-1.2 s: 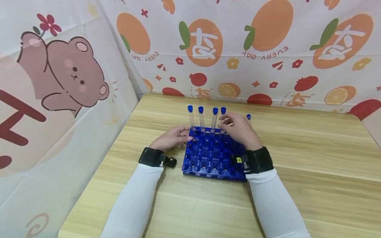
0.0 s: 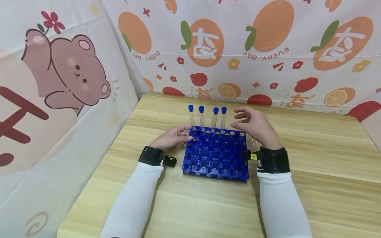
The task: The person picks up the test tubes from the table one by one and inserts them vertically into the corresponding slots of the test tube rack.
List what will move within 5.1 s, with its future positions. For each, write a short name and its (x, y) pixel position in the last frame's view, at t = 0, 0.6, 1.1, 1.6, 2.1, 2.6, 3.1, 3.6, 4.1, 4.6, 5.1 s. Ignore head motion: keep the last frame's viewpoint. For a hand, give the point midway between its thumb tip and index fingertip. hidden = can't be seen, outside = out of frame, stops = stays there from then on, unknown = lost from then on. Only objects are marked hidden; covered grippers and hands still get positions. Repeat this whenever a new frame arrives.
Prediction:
clear test tube with blue cap: (253, 138) (253, 138) (253, 138) (250, 131) (251, 132) (252, 133) (255, 134) (255, 135) (260, 126) (259, 117) (259, 115)
right hand: (223, 117) (246, 121) (243, 130) (242, 133) (243, 136) (244, 137) (244, 136) (245, 137) (249, 127) (247, 117) (246, 111)

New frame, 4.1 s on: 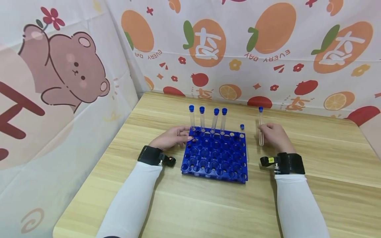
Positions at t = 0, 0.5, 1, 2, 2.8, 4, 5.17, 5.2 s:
clear test tube with blue cap: (261, 126) (260, 118) (260, 116) (247, 117) (239, 122) stops
right hand: (249, 128) (248, 118) (247, 112) (237, 108) (230, 112) (223, 124) (233, 116) (234, 115)

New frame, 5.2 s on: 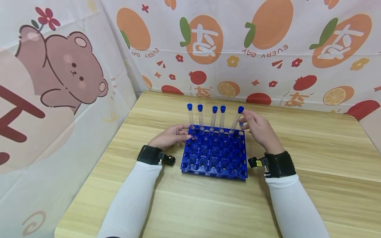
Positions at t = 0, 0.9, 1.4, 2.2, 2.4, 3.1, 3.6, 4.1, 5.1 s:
clear test tube with blue cap: (242, 128) (242, 128) (246, 133) (250, 132) (250, 132) (249, 138) (250, 136) (251, 126) (254, 121)
right hand: (232, 112) (236, 123) (234, 134) (236, 136) (237, 136) (239, 130) (239, 127) (242, 119) (244, 112)

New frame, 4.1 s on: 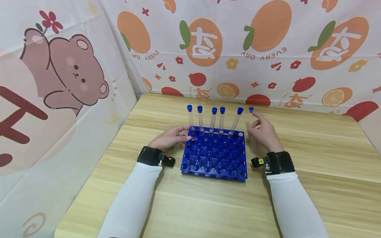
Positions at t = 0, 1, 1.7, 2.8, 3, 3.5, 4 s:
clear test tube with blue cap: (250, 127) (253, 122) (253, 121) (251, 118) (249, 119) (247, 121) (245, 123)
right hand: (242, 120) (243, 114) (244, 109) (243, 107) (241, 107) (239, 108) (238, 109)

